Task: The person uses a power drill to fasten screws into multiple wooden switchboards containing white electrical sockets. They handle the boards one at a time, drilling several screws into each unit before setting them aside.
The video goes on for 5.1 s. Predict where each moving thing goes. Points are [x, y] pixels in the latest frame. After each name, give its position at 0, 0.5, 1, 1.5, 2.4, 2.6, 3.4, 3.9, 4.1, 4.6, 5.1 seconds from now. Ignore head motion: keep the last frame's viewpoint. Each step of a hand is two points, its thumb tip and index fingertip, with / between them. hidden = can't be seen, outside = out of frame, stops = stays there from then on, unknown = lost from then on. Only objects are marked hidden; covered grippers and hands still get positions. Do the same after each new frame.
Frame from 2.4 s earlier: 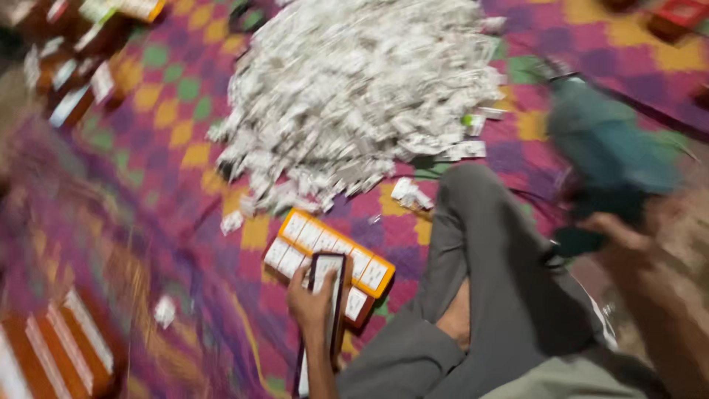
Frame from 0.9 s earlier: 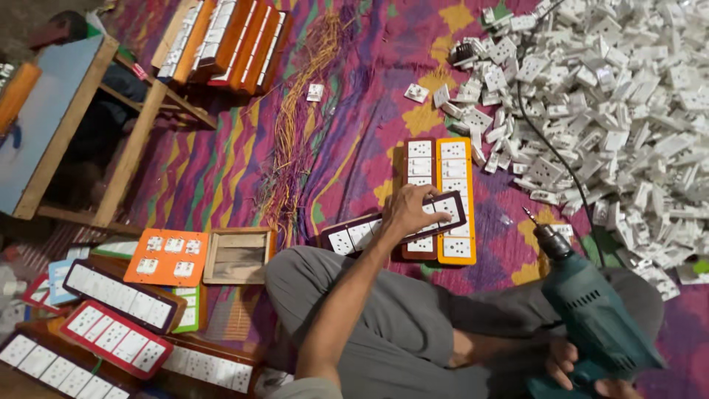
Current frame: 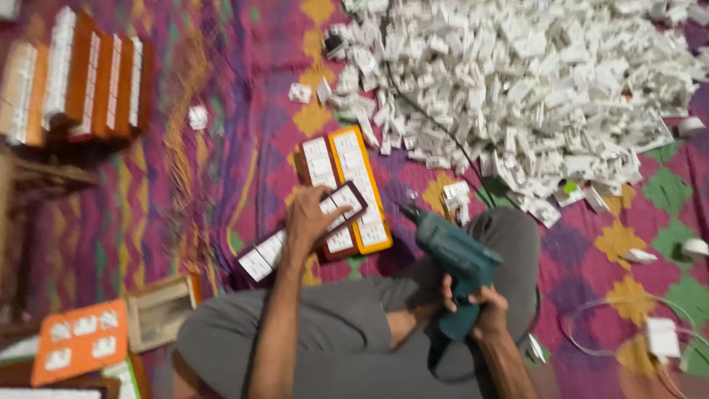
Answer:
teal corded power drill: [456, 255] [424, 263] [389, 267] [387, 265] [385, 265] [388, 264] [388, 269] [385, 266] [383, 262] [377, 271] [373, 269]
purple faceplate with white sockets: [302, 233] [317, 231] [324, 235] [327, 236] [321, 236] [325, 237] [328, 229] [332, 231] [332, 228] stops
long wooden switchboard box: [306, 239] [294, 223] [287, 229] [290, 231] [281, 228] [284, 228] [284, 226] [271, 228] stops
left hand: [351, 207]/[332, 191] [350, 217]/[333, 199] [349, 215]/[338, 200] [349, 217]/[340, 200] [343, 226]/[332, 209] [346, 226]/[335, 210] [332, 225]/[326, 215] [331, 226]/[329, 218] [331, 227]/[332, 217] [322, 238]/[319, 223] [320, 239]/[319, 224]
right hand: [477, 295]/[453, 265] [440, 324]/[435, 260] [403, 321]/[401, 252] [402, 318]/[399, 251] [404, 323]/[400, 251] [406, 320]/[402, 251] [405, 327]/[410, 260] [405, 326]/[402, 256] [404, 321]/[398, 253] [400, 328]/[395, 260] [399, 325]/[387, 257]

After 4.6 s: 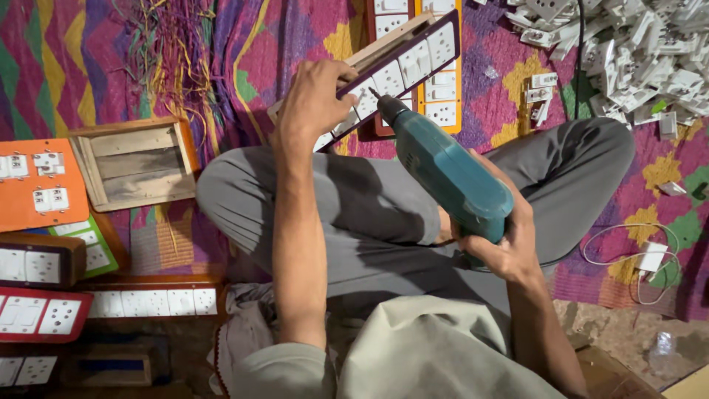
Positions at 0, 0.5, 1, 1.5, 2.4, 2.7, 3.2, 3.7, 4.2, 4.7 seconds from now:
teal corded power drill: [449, 168] [444, 165] [428, 175] [423, 171] [406, 172] [394, 186] [386, 187] [434, 168] [543, 169] [508, 180]
purple faceplate with white sockets: [377, 86] [377, 84] [381, 79] [381, 78] [378, 77] [377, 79] [379, 78] [376, 58] [305, 14] [340, 33]
left hand: [356, 97]/[355, 74] [353, 98]/[355, 76] [330, 102]/[339, 81] [323, 97]/[339, 76] [313, 96]/[325, 80] [291, 110]/[302, 93] [295, 113]/[303, 97] [295, 48]/[292, 47] outside outside
right hand: [465, 240]/[475, 160] [462, 235]/[468, 154] [451, 243]/[450, 161] [446, 236]/[445, 156] [437, 237]/[429, 159] [432, 252]/[415, 174] [424, 250]/[405, 171] [459, 234]/[458, 146] [539, 255]/[566, 168] [518, 260]/[529, 166]

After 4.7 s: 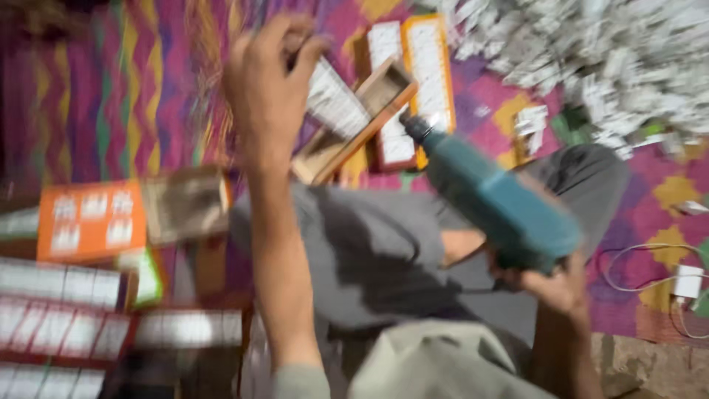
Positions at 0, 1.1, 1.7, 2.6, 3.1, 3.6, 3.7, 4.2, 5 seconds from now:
teal corded power drill: [496, 199] [445, 192] [453, 190] [434, 184] [433, 183] [433, 186] [434, 186] [431, 183] [420, 185]
purple faceplate with white sockets: [330, 94] [350, 69] [351, 73] [338, 73] [333, 74] [336, 80] [336, 79] [331, 78] [319, 90]
left hand: [316, 47]/[297, 33] [328, 74]/[319, 54] [330, 87]/[323, 75] [318, 88]/[314, 85] [322, 96]/[315, 92] [324, 98]/[317, 105] [324, 99]/[317, 105] [326, 102]/[318, 102] [320, 116]/[315, 118]
right hand: [517, 274]/[515, 185] [479, 264]/[479, 181] [477, 260]/[484, 177] [471, 253]/[463, 173] [467, 250]/[461, 173] [466, 250]/[459, 172] [467, 250]/[459, 172] [466, 250]/[457, 172] [457, 246]/[443, 173]

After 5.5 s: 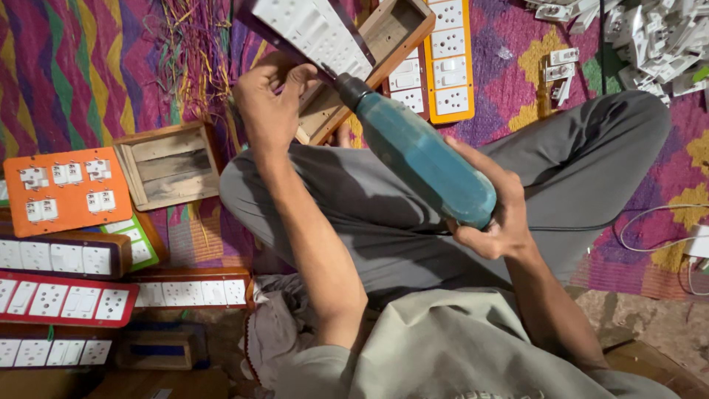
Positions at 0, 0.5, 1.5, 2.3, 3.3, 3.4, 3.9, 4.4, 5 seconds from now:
teal corded power drill: [423, 155] [422, 152] [412, 143] [415, 139] [409, 139] [412, 138] [412, 140] [412, 139] [438, 162]
purple faceplate with white sockets: [317, 33] [319, 37] [313, 37] [320, 44] [320, 40] [317, 37] [326, 38] [331, 37] [305, 7]
left hand: [310, 60]/[307, 65] [309, 61]/[307, 65] [311, 65]/[300, 66] [313, 69]/[296, 70] [320, 66]/[300, 60] [323, 65]/[303, 52] [331, 71]/[311, 60] [334, 71]/[314, 56] [348, 79]/[341, 60]
right hand: [461, 224]/[450, 142] [460, 219]/[451, 139] [446, 208]/[437, 129] [439, 204]/[437, 125] [436, 202]/[437, 125] [436, 201]/[437, 126] [438, 204]/[436, 129] [437, 202]/[435, 128] [448, 219]/[454, 137]

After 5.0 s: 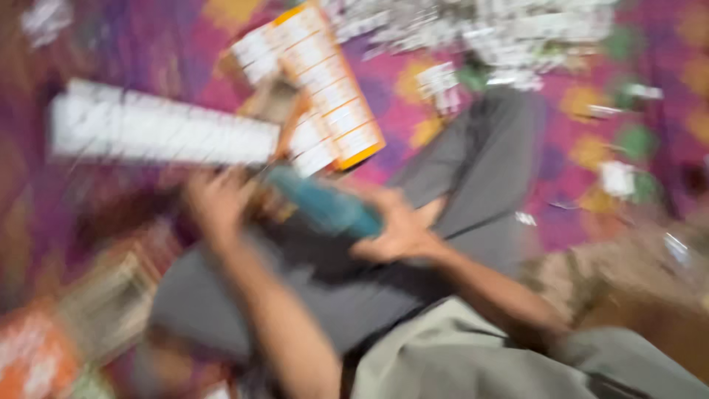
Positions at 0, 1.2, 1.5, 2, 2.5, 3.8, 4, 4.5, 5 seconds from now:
teal corded power drill: [323, 205] [320, 205] [319, 209] [320, 206] [310, 211] [334, 166] [336, 163] [438, 100] [423, 95]
purple faceplate with white sockets: [166, 131] [155, 158] [152, 160] [150, 161] [135, 182] [144, 144] [135, 139] [200, 153] [245, 141]
long wooden switchboard box: [275, 127] [275, 127] [275, 127] [275, 127] [275, 127] [275, 127] [275, 127] [275, 127] [255, 153]
left hand: [235, 168]/[222, 156] [230, 179]/[209, 175] [230, 180]/[209, 175] [229, 180]/[202, 173] [219, 187]/[197, 183] [222, 161]/[212, 171] [218, 160]/[200, 164] [245, 154]/[217, 145] [275, 120]/[279, 107]
right hand: [356, 247]/[325, 180] [354, 251]/[334, 179] [354, 254]/[330, 184] [357, 251]/[330, 182] [352, 251]/[323, 186] [365, 204]/[341, 183] [378, 196]/[349, 174] [461, 129]/[416, 109] [445, 112]/[406, 96]

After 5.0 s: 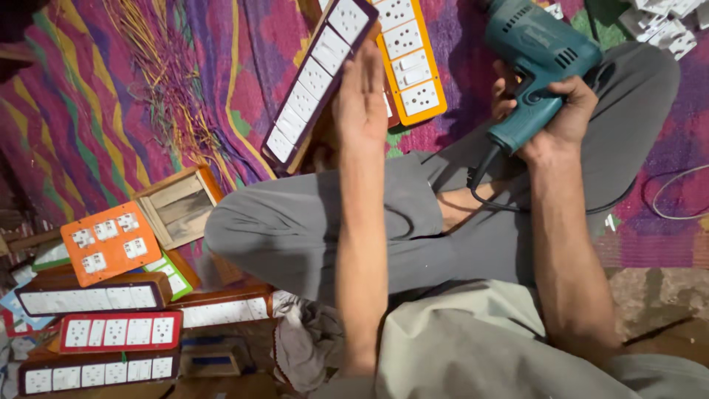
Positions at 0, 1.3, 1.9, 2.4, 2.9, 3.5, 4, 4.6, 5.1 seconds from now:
teal corded power drill: [541, 55] [537, 28] [539, 43] stops
purple faceplate with white sockets: [319, 80] [302, 61] [298, 61] [316, 50] [302, 74] [303, 74] [302, 70] [299, 65] [217, 33]
long wooden switchboard box: [327, 94] [321, 72] [315, 76] [340, 58] [333, 90] [336, 92] [337, 86] [336, 81] [243, 20]
left hand: [352, 62]/[361, 47] [313, 119]/[269, 66] [303, 126]/[265, 75] [311, 123]/[268, 84] [314, 131]/[268, 99] [320, 121]/[274, 92] [319, 118]/[276, 90] [317, 115]/[271, 88] [283, 83]/[246, 54]
right hand: [558, 86]/[514, 55] [516, 101]/[521, 95] [500, 127]/[533, 84] [500, 168]/[531, 130] [630, 225]/[642, 199] [605, 82]/[635, 55] [583, 80]/[610, 53] [560, 93]/[582, 82] [417, 168]/[413, 138]

